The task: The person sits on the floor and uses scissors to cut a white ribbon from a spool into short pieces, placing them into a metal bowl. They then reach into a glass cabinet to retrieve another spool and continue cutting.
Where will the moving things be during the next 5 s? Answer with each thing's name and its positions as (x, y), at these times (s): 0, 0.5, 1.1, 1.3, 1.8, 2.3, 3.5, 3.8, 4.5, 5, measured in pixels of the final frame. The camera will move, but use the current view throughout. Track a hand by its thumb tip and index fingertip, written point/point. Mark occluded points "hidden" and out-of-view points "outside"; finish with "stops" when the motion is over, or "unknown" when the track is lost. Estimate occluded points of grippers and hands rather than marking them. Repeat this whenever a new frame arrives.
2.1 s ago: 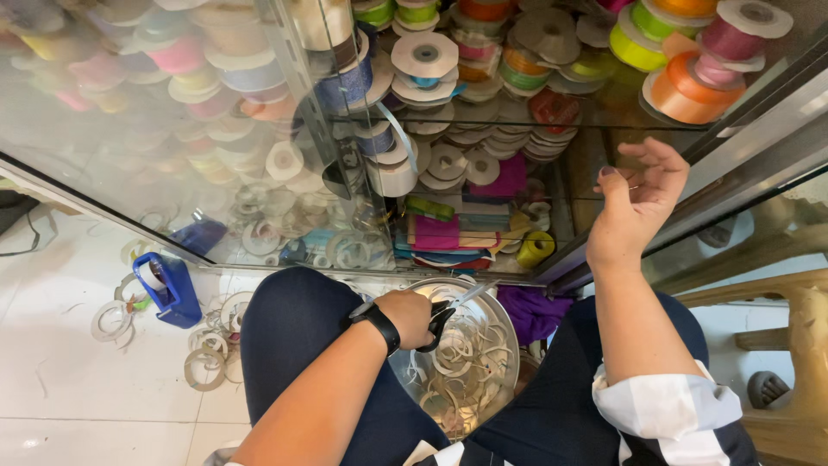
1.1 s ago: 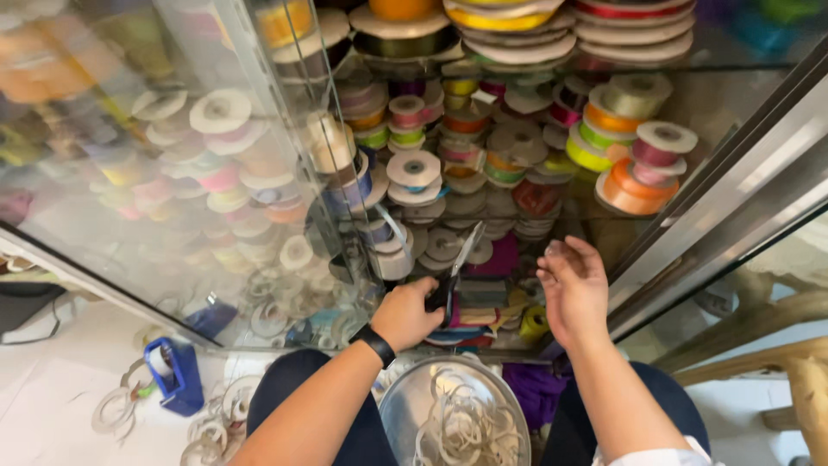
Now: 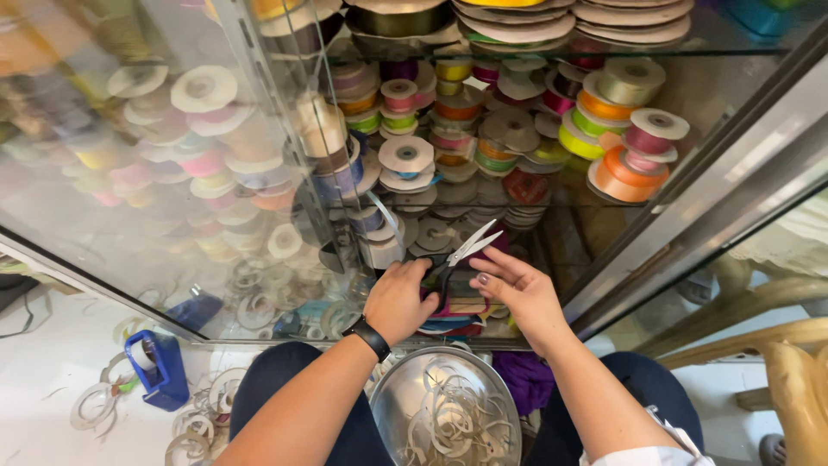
black-handled scissors: (452, 261) (461, 274) (456, 270) (456, 275) (455, 283) stops
left hand: (434, 293)/(430, 264) (442, 308)/(437, 276) (436, 298)/(435, 268) (437, 304)/(436, 275) (436, 310)/(440, 285) (444, 320)/(444, 295) (456, 334)/(439, 310) (453, 334)/(440, 309) (453, 336)/(440, 309) (448, 328)/(442, 303)
right hand: (480, 278)/(486, 249) (485, 268)/(483, 264) (477, 267)/(475, 255) (482, 264)/(481, 249) (470, 273)/(472, 255) stops

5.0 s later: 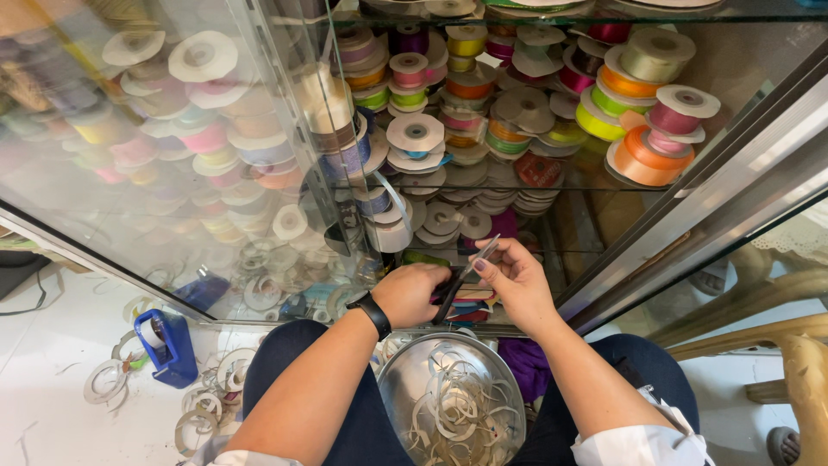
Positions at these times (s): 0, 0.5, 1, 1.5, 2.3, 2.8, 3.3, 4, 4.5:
black-handled scissors: (466, 272) (464, 272) (449, 249) (463, 258) (423, 251) (430, 264) (460, 270) (456, 272) (453, 271)
white cardboard spool of purple ribbon: (525, 110) (525, 110) (525, 110) (516, 112) (458, 229) (489, 253) (515, 239) (511, 240) (502, 247)
left hand: (454, 313)/(449, 288) (451, 312)/(450, 281) (441, 284)/(440, 249) (449, 294)/(448, 257) (452, 267)/(426, 229) (473, 285)/(454, 265) (493, 314)/(451, 276) (480, 309)/(449, 283) (475, 310)/(439, 274)
right hand: (476, 261)/(478, 245) (474, 265)/(475, 245) (460, 282)/(469, 231) (492, 175)/(507, 131) (484, 242)/(483, 234) (489, 266)/(509, 227) (516, 239)/(529, 220) (507, 246)/(526, 230) (492, 255)/(510, 235)

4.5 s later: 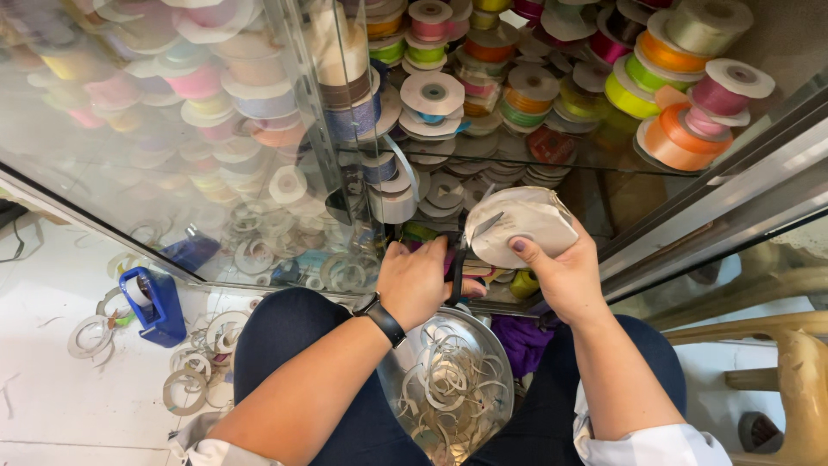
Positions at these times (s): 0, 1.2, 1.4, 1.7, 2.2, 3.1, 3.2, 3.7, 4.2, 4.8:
black-handled scissors: (462, 249) (449, 257) (452, 259) (450, 263) (455, 253) stops
white cardboard spool of purple ribbon: (523, 228) (513, 252) (512, 262) (512, 266) (523, 229) (514, 251) (516, 249) (520, 231) (515, 239) (517, 257)
left hand: (484, 290)/(447, 250) (427, 276)/(430, 252) (431, 278)/(433, 249) (425, 280)/(430, 257) (450, 280)/(444, 256) (430, 282)/(431, 247) (430, 282)/(435, 253) (444, 280)/(445, 260) (427, 270)/(430, 242) (425, 277)/(428, 254)
right hand: (507, 235)/(528, 215) (501, 260)/(509, 232) (501, 274)/(504, 243) (505, 274)/(508, 245) (520, 223)/(530, 215) (498, 256)/(512, 231) (502, 256)/(516, 232) (510, 217)/(525, 212) (500, 246)/(516, 232) (506, 272)/(511, 244)

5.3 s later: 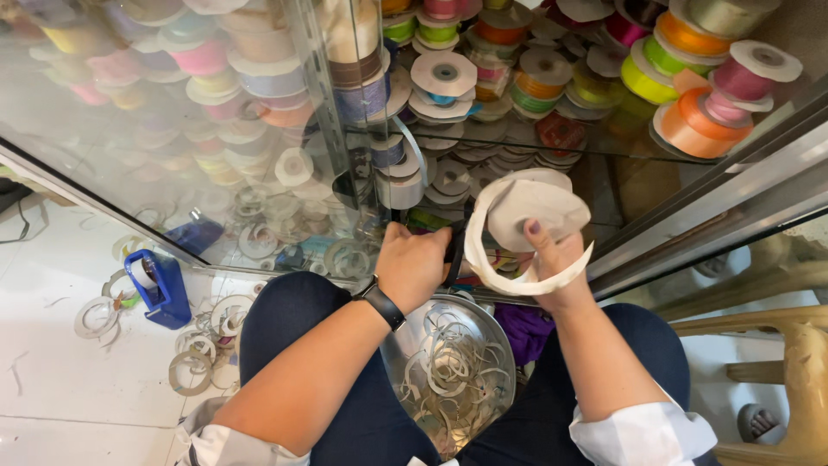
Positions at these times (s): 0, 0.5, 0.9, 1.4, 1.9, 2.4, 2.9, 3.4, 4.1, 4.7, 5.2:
black-handled scissors: (459, 242) (456, 242) (454, 247) (457, 240) (454, 251) (458, 242) (434, 222) (426, 216) (473, 248) (464, 245) (454, 235)
white cardboard spool of purple ribbon: (534, 215) (528, 224) (517, 234) (510, 249) (509, 259) (537, 223) (500, 231) (516, 218) (526, 220) (513, 225) (517, 224)
left hand: (441, 262)/(448, 243) (431, 263)/(437, 239) (434, 265)/(437, 232) (429, 262)/(434, 233) (427, 263)/(434, 241) (431, 257)/(428, 249) (493, 258)/(481, 217) (478, 240)/(468, 207) (503, 292)/(459, 251) (492, 286)/(452, 255) (438, 271)/(430, 260)
right hand: (529, 209)/(522, 194) (506, 231)/(518, 218) (501, 246)/(510, 222) (503, 261)/(498, 229) (505, 276)/(501, 251) (514, 233)/(526, 199) (494, 232)/(485, 228) (503, 236)/(518, 208) (507, 225)/(515, 205) (493, 239)/(503, 223) (502, 230)/(508, 225)

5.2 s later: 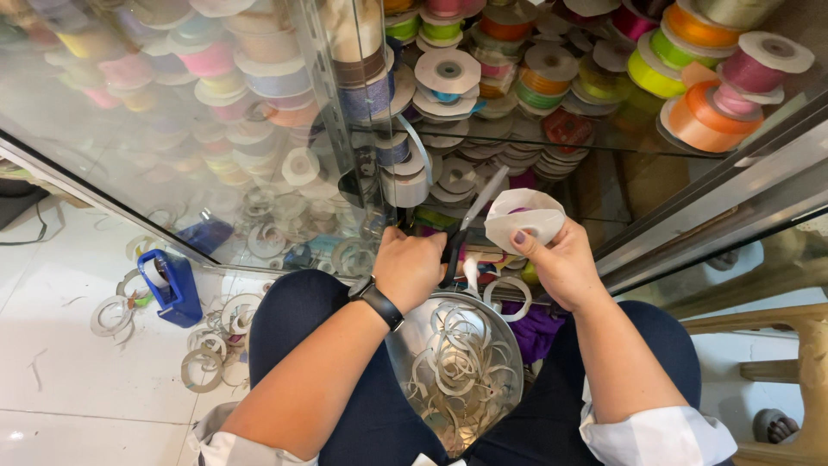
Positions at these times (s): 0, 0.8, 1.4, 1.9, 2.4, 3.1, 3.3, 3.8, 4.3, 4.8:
black-handled scissors: (461, 233) (476, 243) (466, 242) (466, 242) (465, 242) (459, 255) (459, 254) (460, 252) (445, 225) (423, 226)
white cardboard spool of purple ribbon: (524, 221) (531, 220) (533, 222) (528, 227) (528, 234) (524, 254) (521, 258) (518, 253) (514, 238) (500, 239)
left hand: (445, 269)/(437, 258) (496, 293)/(461, 255) (473, 280)/(444, 266) (492, 288)/(452, 260) (474, 285)/(442, 265) (442, 281)/(438, 260) (436, 278)/(439, 251) (430, 270)/(435, 260) (499, 270)/(489, 223) (492, 256)/(482, 216)
right hand: (509, 228)/(515, 222) (522, 218)/(521, 206) (519, 222)/(525, 214) (512, 233)/(515, 217) (513, 243)/(518, 221) (507, 272)/(510, 252) (501, 285)/(504, 260) (502, 280)/(511, 247) (499, 246)/(500, 230) (496, 239)/(487, 211)

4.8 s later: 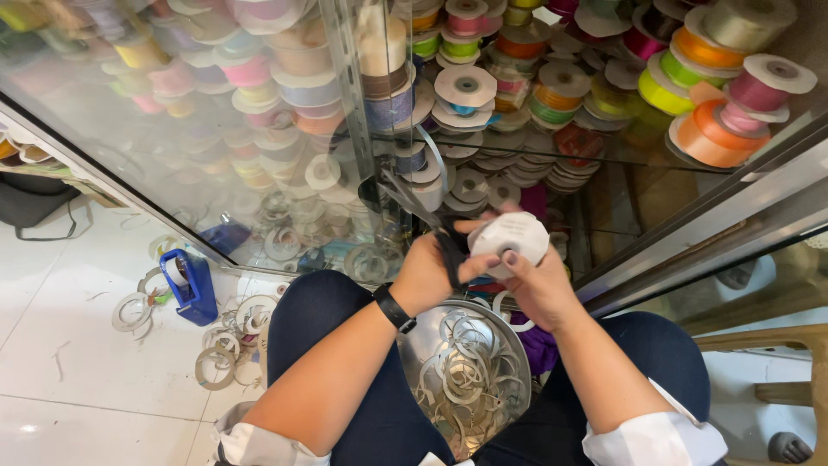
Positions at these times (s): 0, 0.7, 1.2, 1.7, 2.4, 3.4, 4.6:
black-handled scissors: (436, 229) (478, 247) (474, 250) (469, 251) (467, 270) (470, 246) (461, 259)
white cardboard spool of purple ribbon: (510, 243) (536, 225) (539, 222) (528, 234) (516, 270) (519, 230) (517, 252)
left hand: (502, 259)/(493, 221) (485, 286)/(461, 253) (460, 282)/(454, 270) (459, 279)/(446, 267) (456, 291)/(446, 262) (489, 285)/(453, 268) (435, 276)/(442, 260)
right hand: (506, 243)/(498, 216) (521, 228)/(526, 218) (529, 226)/(534, 216) (516, 241)/(518, 224) (510, 280)/(512, 258) (513, 235)/(526, 211) (517, 265)/(513, 235)

